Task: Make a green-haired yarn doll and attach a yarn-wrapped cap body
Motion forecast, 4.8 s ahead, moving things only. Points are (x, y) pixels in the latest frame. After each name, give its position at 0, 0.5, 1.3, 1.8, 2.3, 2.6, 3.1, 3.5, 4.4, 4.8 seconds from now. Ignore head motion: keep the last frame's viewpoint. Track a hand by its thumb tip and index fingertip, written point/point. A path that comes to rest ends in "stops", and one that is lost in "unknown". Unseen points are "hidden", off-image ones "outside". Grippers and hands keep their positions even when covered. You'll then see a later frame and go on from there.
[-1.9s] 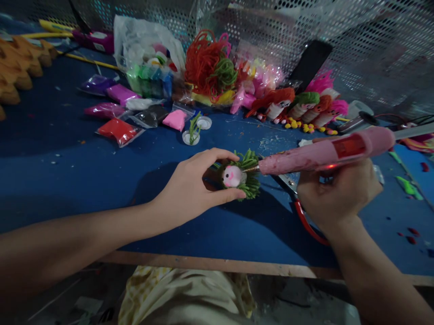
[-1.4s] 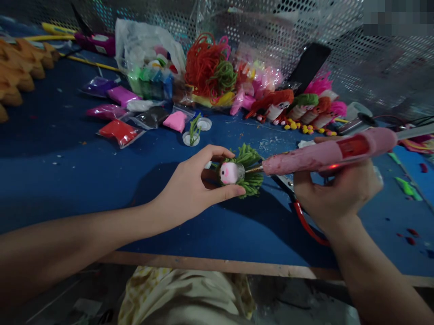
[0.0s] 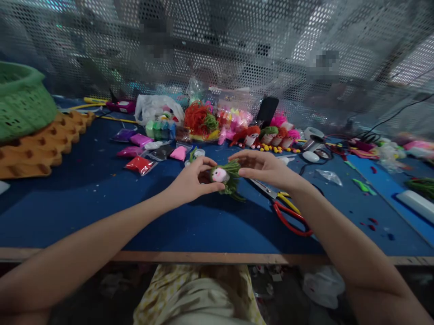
green-haired yarn doll head: (224, 176) (217, 163) (206, 154) (205, 155) (221, 172) (220, 175) (220, 176) (216, 173) (216, 174) (219, 178)
white plastic bottle cap: (201, 180) (201, 180) (201, 180) (203, 185) (227, 171) (223, 175) (222, 177) (224, 178) (222, 184) (223, 177)
white plastic cap with green yarn strands: (224, 187) (224, 187) (234, 175) (240, 172) stops
left hand: (226, 187)/(215, 169) (219, 171)/(213, 155) (213, 165)/(201, 150) (212, 165)/(198, 150) (227, 186)/(220, 163) (226, 188)/(221, 166) (230, 191)/(223, 167) (229, 191)/(214, 165) (228, 191)/(211, 167) (230, 194)/(215, 170)
right hand: (236, 172)/(228, 161) (234, 180)/(232, 176) (233, 182)/(235, 171) (202, 193)/(205, 191) (234, 184)/(237, 165) (232, 188)/(234, 169) (231, 191)/(234, 172) (236, 193)/(238, 175) (234, 206)/(240, 181) (234, 194)/(237, 172)

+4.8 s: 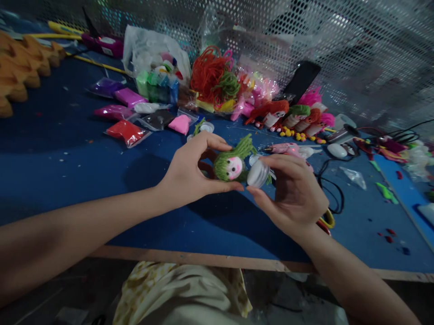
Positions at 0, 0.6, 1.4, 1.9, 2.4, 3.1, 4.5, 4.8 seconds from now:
green-haired yarn doll head: (232, 165) (233, 169) (236, 164) (242, 161) (239, 162) (238, 163) (240, 155) (238, 158)
white plastic bottle cap: (258, 173) (251, 174) (253, 171) (261, 165) (257, 166) (257, 167) (259, 163) (259, 167)
left hand: (246, 189)/(228, 153) (247, 199)/(232, 156) (244, 193)/(239, 151) (236, 182)/(247, 146) (236, 179)/(244, 148) (237, 180)/(243, 148) (240, 176)/(239, 130) (235, 179)/(248, 135)
right hand: (249, 189)/(265, 162) (243, 192)/(255, 163) (244, 187)/(258, 157) (249, 181)/(263, 152) (248, 181)/(257, 154) (248, 183)/(256, 154) (248, 173)/(255, 156) (249, 172)/(252, 159)

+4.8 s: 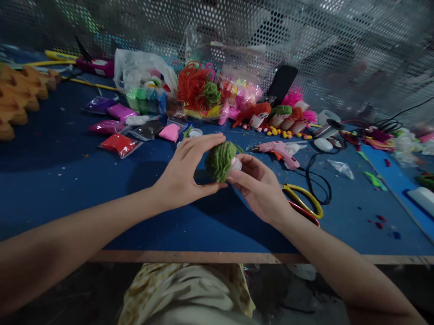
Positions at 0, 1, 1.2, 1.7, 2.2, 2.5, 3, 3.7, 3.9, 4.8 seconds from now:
green-haired yarn doll head: (221, 160) (228, 178) (231, 185) (239, 184) (238, 176) (236, 178) (235, 178) (234, 179) (234, 179) (239, 162)
white plastic bottle cap: (235, 166) (223, 194) (223, 199) (223, 189) (224, 179) (221, 182) (221, 183) (220, 183) (220, 183) (225, 163)
left hand: (222, 179)/(227, 139) (224, 199)/(237, 159) (222, 201)/(233, 161) (227, 195)/(227, 161) (231, 187)/(213, 167) (230, 185)/(213, 169) (230, 182)/(213, 169) (229, 186)/(213, 168) (229, 186)/(212, 168) (219, 166)/(217, 152)
right hand: (231, 172)/(235, 160) (252, 176)/(242, 152) (246, 190)/(226, 164) (237, 205)/(226, 168) (232, 195)/(228, 159) (232, 198)/(224, 162) (231, 199)/(222, 164) (232, 199)/(222, 165) (231, 198)/(223, 165) (232, 180)/(235, 148)

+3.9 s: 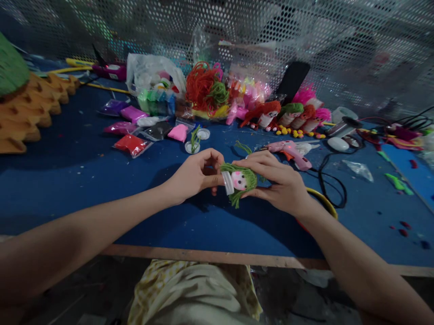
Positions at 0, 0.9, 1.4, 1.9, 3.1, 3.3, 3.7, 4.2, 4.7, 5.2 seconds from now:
green-haired yarn doll head: (242, 179) (247, 162) (247, 165) (245, 168) (246, 167) (246, 167) (245, 168) (242, 163) (241, 164) (238, 157)
white plastic bottle cap: (228, 182) (233, 162) (232, 165) (231, 167) (232, 167) (231, 168) (231, 168) (227, 157) (225, 159) (220, 156)
left hand: (237, 186)/(220, 168) (227, 166)/(224, 151) (234, 180)/(233, 154) (236, 183)/(230, 157) (228, 177)/(234, 154) (230, 180)/(235, 155) (230, 180)/(233, 157) (232, 166)/(227, 155) stops
right hand: (239, 198)/(231, 164) (240, 180)/(243, 148) (239, 183)/(240, 147) (239, 187)/(237, 152) (240, 185)/(240, 153) (241, 186)/(240, 153) (241, 186)/(240, 155) (276, 146)/(249, 143) (247, 168)/(242, 148) (276, 153)/(253, 141)

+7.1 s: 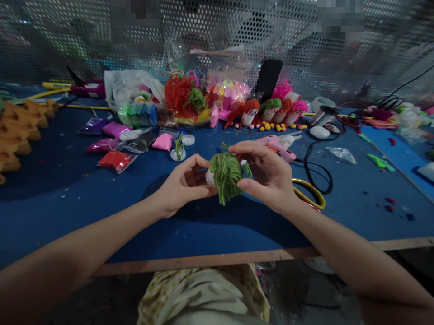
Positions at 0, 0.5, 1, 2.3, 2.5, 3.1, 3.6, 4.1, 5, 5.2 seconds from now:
green-haired yarn doll head: (226, 174) (227, 165) (228, 166) (226, 165) (226, 165) (225, 167) (225, 167) (225, 167) (231, 159) (232, 160)
white plastic bottle cap: (210, 177) (211, 166) (214, 166) (213, 165) (213, 165) (212, 168) (211, 168) (212, 168) (218, 161) (219, 162)
left hand: (221, 195)/(204, 174) (218, 178)/(210, 159) (218, 181)/(213, 157) (218, 178)/(214, 157) (219, 180)/(214, 157) (218, 180)/(213, 161) (219, 181)/(213, 162) (219, 180)/(212, 161) (225, 174)/(219, 154) (226, 173)/(220, 154)
right hand: (235, 184)/(233, 154) (227, 179)/(226, 148) (224, 183)/(221, 151) (223, 179)/(221, 157) (223, 178)/(222, 154) (221, 178)/(220, 160) (221, 178)/(218, 161) (221, 178)/(218, 160) (228, 175)/(224, 149) (230, 173)/(225, 150)

